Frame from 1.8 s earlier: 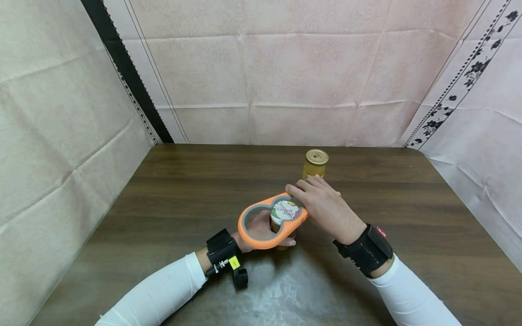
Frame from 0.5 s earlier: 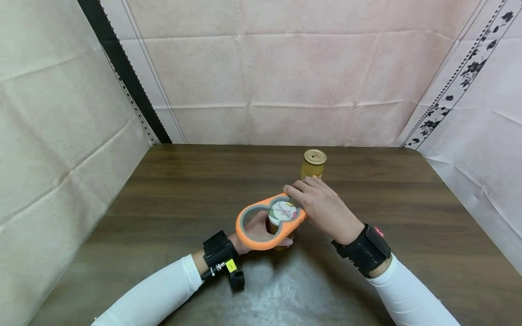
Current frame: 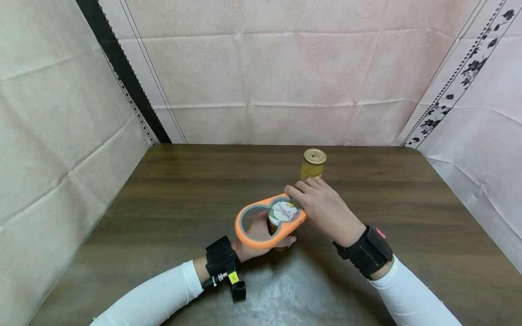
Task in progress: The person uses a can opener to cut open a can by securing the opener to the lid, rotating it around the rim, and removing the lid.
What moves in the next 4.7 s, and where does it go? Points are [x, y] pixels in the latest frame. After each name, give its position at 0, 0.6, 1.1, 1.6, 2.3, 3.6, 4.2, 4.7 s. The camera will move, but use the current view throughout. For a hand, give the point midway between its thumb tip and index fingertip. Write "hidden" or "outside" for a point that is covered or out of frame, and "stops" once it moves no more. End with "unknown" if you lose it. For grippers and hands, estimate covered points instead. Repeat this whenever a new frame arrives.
left hand: [293, 218] [297, 221] [297, 226] [296, 227] [296, 224] [286, 210] [280, 203] [279, 204]

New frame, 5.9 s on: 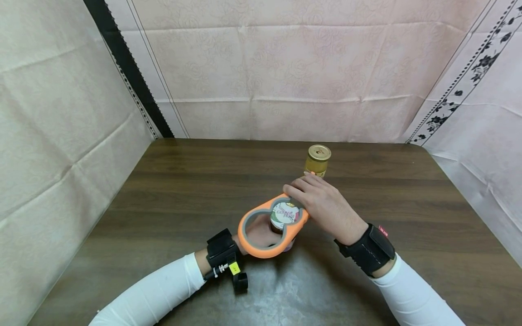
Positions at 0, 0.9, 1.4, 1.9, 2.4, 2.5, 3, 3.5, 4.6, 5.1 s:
left hand: [288, 210] [293, 230] unknown
right hand: [292, 195] [290, 197] [289, 198] [289, 199] [287, 201] [286, 202] [285, 203] [286, 206] [288, 208] [288, 213]

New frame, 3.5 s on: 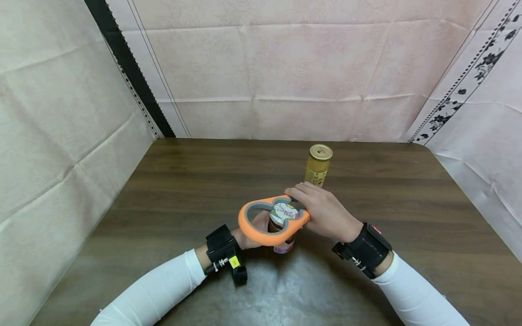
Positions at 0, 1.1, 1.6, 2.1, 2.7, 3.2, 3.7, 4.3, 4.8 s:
orange and gray jar opener: [280, 218] [280, 214] [280, 211] [281, 207] [286, 202] [293, 192] [300, 190] [306, 193] [308, 198]
glass jar of brown food with pink label: [282, 233] [282, 235] [282, 234] [282, 234] [282, 232] [282, 229] [282, 225] [279, 221] [277, 216]
white printed jar lid: [285, 212] [283, 211] [282, 208] [281, 205] [287, 200] [292, 197] [299, 195] [306, 196] [308, 199]
left hand: [293, 219] [292, 228] [292, 236] [291, 232] [291, 234] [290, 233] [290, 229] [288, 225] [285, 219]
right hand: [287, 206] [289, 208] [289, 213] [289, 213] [291, 211] [298, 211] [303, 214] [306, 219] [306, 219]

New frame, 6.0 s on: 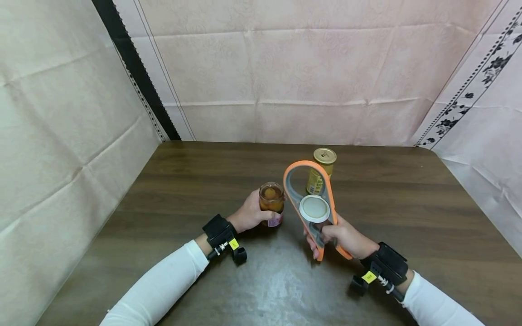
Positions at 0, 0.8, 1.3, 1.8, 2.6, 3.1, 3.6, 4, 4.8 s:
orange and gray jar opener: [313, 208] [308, 213] [305, 216] [303, 219] [297, 221] [291, 223] [287, 226] [288, 223] [287, 221]
glass jar of brown food with pink label: [272, 204] [268, 193] [267, 187] [266, 182] [267, 177] stops
white printed jar lid: [314, 208] [309, 214] [306, 217] [303, 219] [296, 220] [291, 223] [287, 226] [287, 220] [288, 218]
left hand: [280, 204] [277, 191] [275, 185] [274, 181] [274, 175] [271, 173] [271, 171] [269, 172] [267, 173]
right hand: [312, 235] [309, 240] [306, 243] [304, 244] [301, 249] [293, 252] [293, 249] [296, 247] [302, 231]

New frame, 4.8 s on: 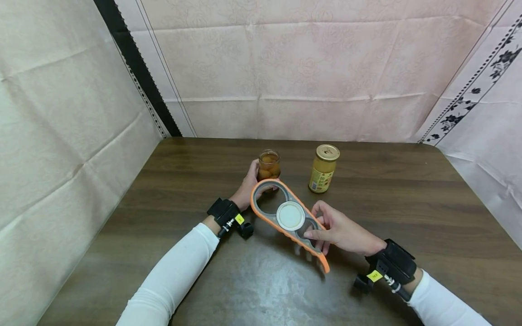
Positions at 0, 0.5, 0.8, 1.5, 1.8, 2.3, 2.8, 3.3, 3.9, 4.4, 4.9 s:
orange and gray jar opener: [290, 219] [286, 225] [287, 231] [288, 230] [290, 229] [292, 236] [293, 240] [294, 241] [294, 235] [294, 226] [296, 228]
white printed jar lid: [290, 216] [286, 222] [287, 229] [288, 225] [290, 225] [292, 232] [293, 237] [294, 236] [297, 241] stops
right hand: [305, 229] [301, 226] [305, 226] [307, 241] [311, 247] [319, 250] [323, 252] [325, 253] [322, 249] [316, 240] [317, 237]

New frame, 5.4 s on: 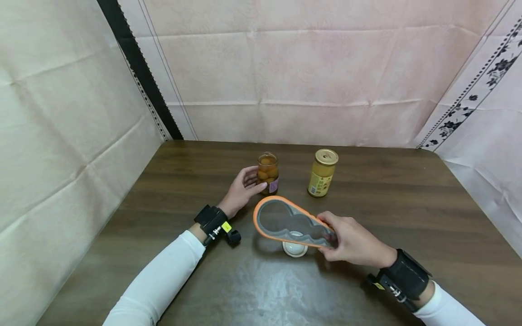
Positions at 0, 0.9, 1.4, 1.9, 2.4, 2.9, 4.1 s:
orange and gray jar opener: [294, 225] [307, 241] [310, 245] [315, 238] [317, 235] [319, 233] [319, 237]
left hand: [260, 174] [271, 193] [286, 195] [298, 192] [305, 183] [314, 175] [329, 173]
right hand: [315, 237] [325, 230] [323, 233] [328, 221] [331, 218] [335, 216] [336, 222]

